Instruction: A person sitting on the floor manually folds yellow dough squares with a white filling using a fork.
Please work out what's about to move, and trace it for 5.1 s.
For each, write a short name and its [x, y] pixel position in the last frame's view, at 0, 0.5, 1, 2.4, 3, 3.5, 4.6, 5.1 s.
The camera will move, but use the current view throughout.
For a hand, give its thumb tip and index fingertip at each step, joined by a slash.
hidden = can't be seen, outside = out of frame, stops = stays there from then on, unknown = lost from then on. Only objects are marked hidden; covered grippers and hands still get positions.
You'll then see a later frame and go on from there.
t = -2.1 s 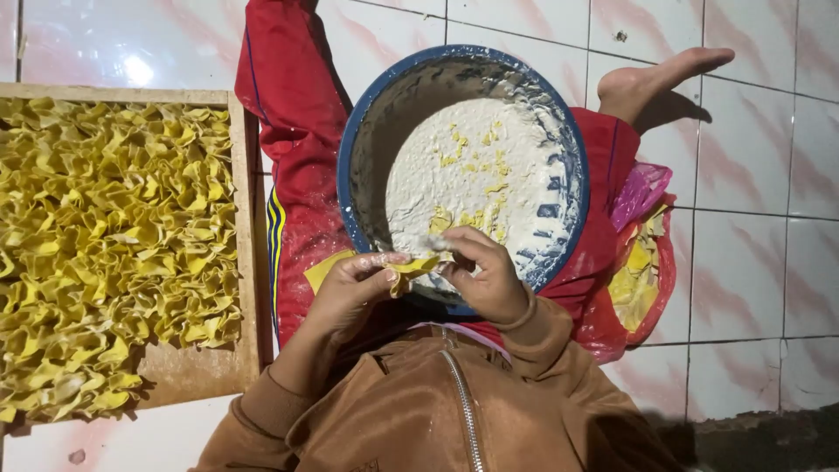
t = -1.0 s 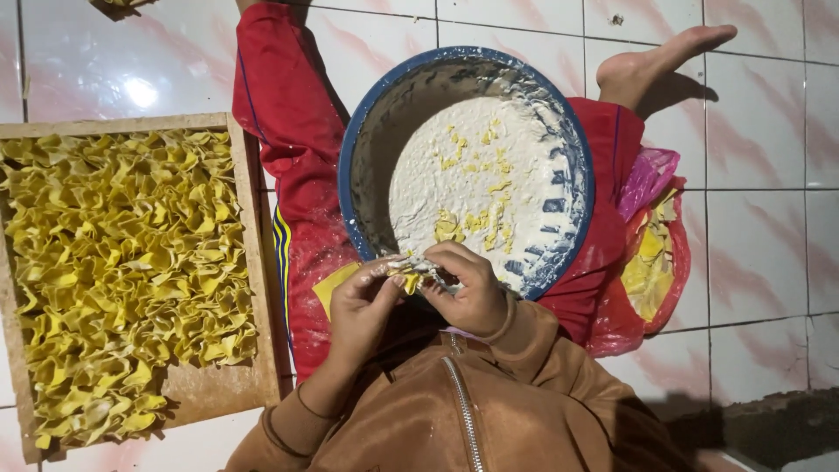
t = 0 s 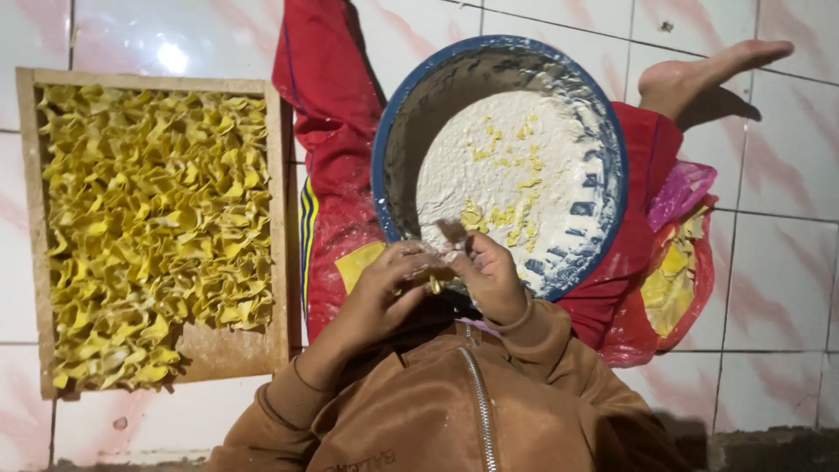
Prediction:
metal fork: [455, 240] [461, 231] [460, 227] [490, 255] [487, 265] [439, 254] [448, 264] [441, 271]
yellow dough wrapper: [435, 279] [390, 284] [186, 333] hidden hidden hidden hidden hidden
yellow dough wrapper: [359, 264] [359, 264] [359, 264] [372, 255] [377, 248] [407, 245] [416, 268] [430, 280]
left hand: [429, 288]/[439, 263] [387, 292]/[395, 286] [206, 329]/[199, 324] [380, 274]/[380, 269] [365, 257]/[360, 245] [378, 237]/[395, 229] [409, 270]/[426, 250] [422, 269]/[425, 254]
right hand: [445, 249]/[440, 242] [451, 257]/[447, 243] [454, 248]/[449, 240] [508, 265]/[500, 264] [495, 275]/[484, 262] [471, 266]/[462, 259] [451, 256]/[450, 254] [453, 268]/[432, 257]

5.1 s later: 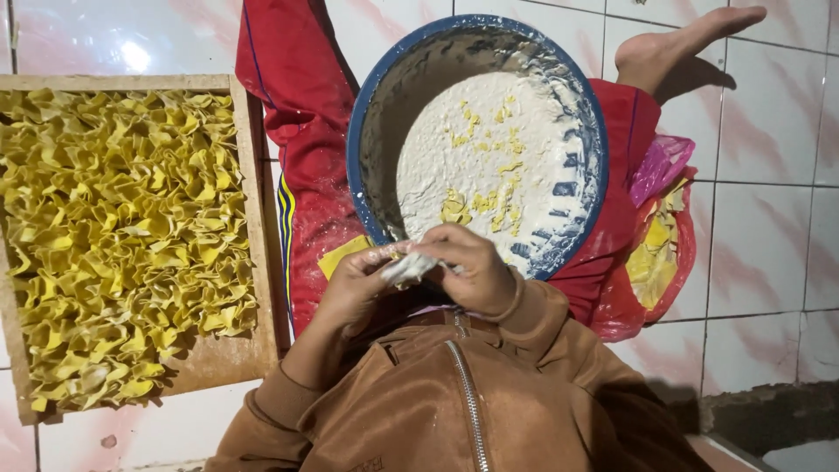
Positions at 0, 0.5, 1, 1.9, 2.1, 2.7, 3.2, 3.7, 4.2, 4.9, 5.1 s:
metal fork: [419, 264] [437, 244] [417, 245] [433, 234] [439, 229] [444, 237] [442, 237] [448, 231] [466, 236] [464, 243] [461, 237]
yellow dough wrapper: [408, 274] [408, 263] [412, 262] [401, 274] [310, 292] [177, 339] [158, 353] [158, 353] hidden hidden hidden
yellow dough wrapper: [342, 257] [342, 257] [342, 257] [342, 257] [342, 257] [342, 257] [342, 257] [342, 257] [342, 257] [360, 248] [364, 248]
left hand: [401, 263]/[403, 247] [405, 261]/[402, 245] [403, 266]/[404, 262] [402, 276]/[398, 263] [323, 282]/[318, 275] [206, 331]/[198, 328] [194, 353]/[189, 353] [183, 342]/[170, 330] [221, 307]/[222, 311] [370, 267]/[368, 268] [362, 263]/[360, 260]
right hand: [431, 260]/[409, 250] [424, 252]/[424, 253] [414, 254]/[416, 249] [424, 257]/[420, 240] [423, 254]/[423, 240] [435, 256]/[432, 251] [436, 254]/[431, 250] [446, 250]/[444, 244] [488, 253]/[478, 244] [482, 254]/[484, 254] [477, 245]/[474, 247]

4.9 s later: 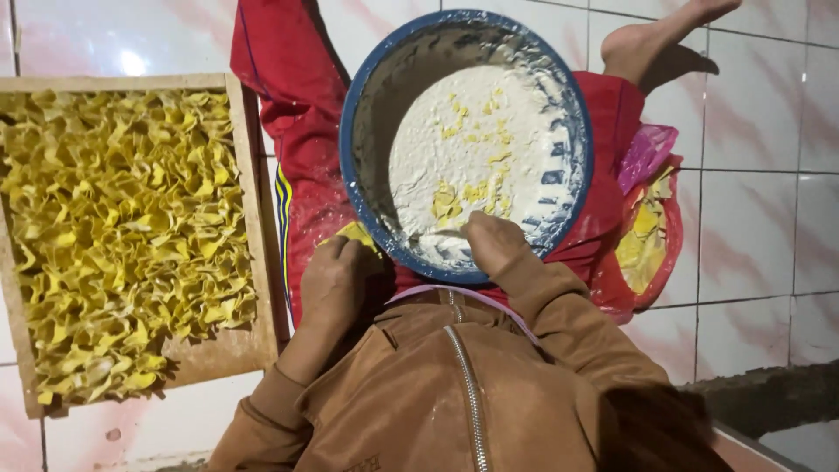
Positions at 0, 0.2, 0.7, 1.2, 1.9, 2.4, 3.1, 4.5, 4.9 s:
metal fork: [455, 233] [451, 226] [455, 233] [442, 240] [412, 232] [404, 242] [407, 241] [438, 224] [437, 226]
yellow dough wrapper: [353, 237] [356, 237] [325, 246] [330, 241] [379, 234] [360, 232] [390, 253] [401, 253] [409, 254]
left hand: [362, 256]/[361, 257] [354, 251]/[352, 249] [293, 256]/[294, 247] [308, 241]/[313, 259] [354, 228]/[370, 223] [330, 225]/[352, 212] [363, 237]/[383, 233] [390, 252]/[393, 237] [399, 258]/[398, 242]
right hand: [473, 243]/[475, 243] [467, 234]/[465, 236] [468, 244]/[466, 244] [458, 245]/[452, 245] [439, 244]/[422, 233] [442, 249]/[429, 244] [410, 241]/[409, 235] [443, 239]/[437, 230] [427, 243]/[426, 244]

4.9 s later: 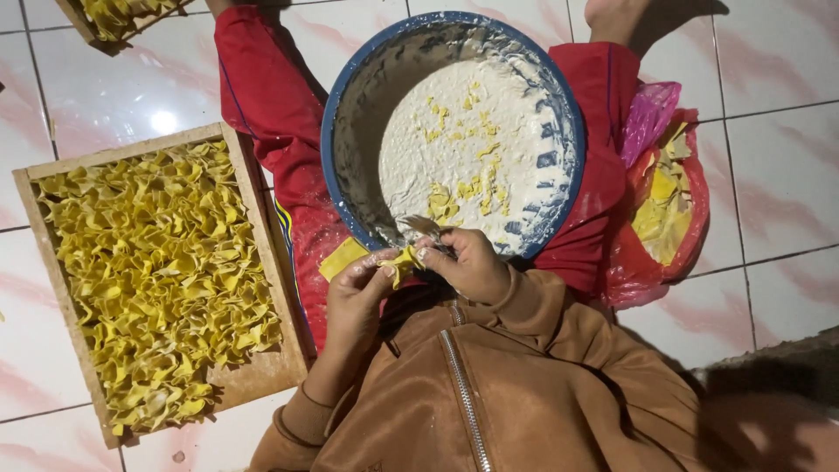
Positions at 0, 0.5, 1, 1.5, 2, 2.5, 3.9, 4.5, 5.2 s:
metal fork: [427, 231] [409, 254] [410, 256] [416, 229] [424, 218] [430, 222] [478, 239] [427, 224] [391, 224]
yellow dough wrapper: [404, 262] [403, 264] [390, 269] [405, 267] [282, 323] [271, 342] hidden hidden hidden
yellow dough wrapper: [342, 258] [342, 258] [342, 258] [342, 258] [342, 258] [342, 258] [354, 257] [373, 257] [320, 250]
left hand: [393, 268]/[391, 252] [401, 274]/[397, 257] [384, 268]/[376, 257] [398, 276]/[390, 253] [291, 322]/[284, 315] [296, 343]/[293, 341] [362, 271]/[358, 266] [373, 262]/[370, 262] [310, 258]/[309, 252]
right hand: [419, 249]/[419, 250] [408, 257]/[404, 251] [406, 262]/[403, 247] [415, 257]/[413, 241] [425, 249]/[419, 238] [425, 247]/[421, 237] [495, 236]/[488, 238] [438, 248]/[439, 230] [395, 250]/[401, 234]

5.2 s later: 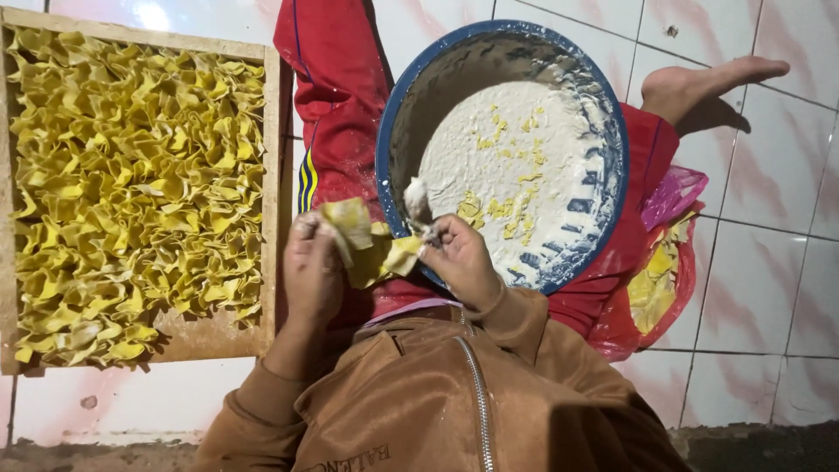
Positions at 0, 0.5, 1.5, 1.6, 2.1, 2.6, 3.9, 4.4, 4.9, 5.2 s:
metal fork: [422, 220] [420, 218] [474, 208] [478, 207] [470, 216] [484, 206] [474, 229] [451, 240] [497, 226] [473, 245]
yellow dough wrapper: [346, 226] [353, 213] [418, 195] [418, 196] [440, 229] [422, 199] [446, 218] [455, 245] [468, 234] [461, 240]
left hand: [330, 230]/[331, 223] [335, 207]/[335, 213] [386, 182]/[402, 179] [383, 184]/[397, 181] [407, 197]/[404, 229] [392, 175]/[412, 180] [396, 204]/[413, 216] [451, 217]/[464, 251] [450, 226]/[457, 214] [449, 239]/[451, 218]
right hand: [418, 248]/[428, 234] [437, 236]/[433, 227] [499, 230]/[488, 219] [502, 229]/[491, 219] [497, 228]/[486, 219] [501, 226]/[494, 215] [477, 225]/[477, 222] [465, 238]/[461, 226] [495, 226]/[496, 218] [480, 233]/[474, 227]

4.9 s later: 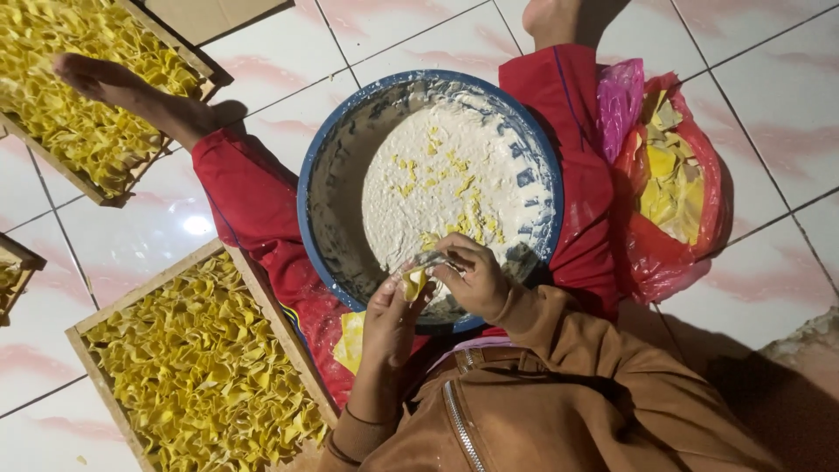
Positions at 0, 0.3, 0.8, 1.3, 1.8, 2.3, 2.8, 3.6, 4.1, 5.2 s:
metal fork: [435, 260] [426, 287] [441, 242] [431, 250] [429, 262] [432, 254] [433, 252] [421, 227] stops
yellow dough wrapper: [416, 282] [415, 288] [416, 279] [429, 264] [424, 279] [419, 281] [425, 284] [421, 263] stops
left hand: [406, 280]/[412, 263] [416, 288]/[411, 268] [409, 282]/[410, 270] [414, 288]/[412, 261] [421, 283]/[422, 266] [418, 282]/[419, 275] [426, 288]/[424, 262] [413, 266]/[408, 270] [410, 262]/[405, 256] [408, 258]/[410, 260]
right hand: [433, 261]/[431, 253] [427, 273]/[415, 273] [433, 262]/[436, 273] [426, 275]/[425, 259] [429, 271]/[424, 267] [432, 271]/[429, 264] [431, 267]/[430, 264] [433, 252]/[429, 249] [435, 242]/[431, 239] [433, 237]/[426, 228]

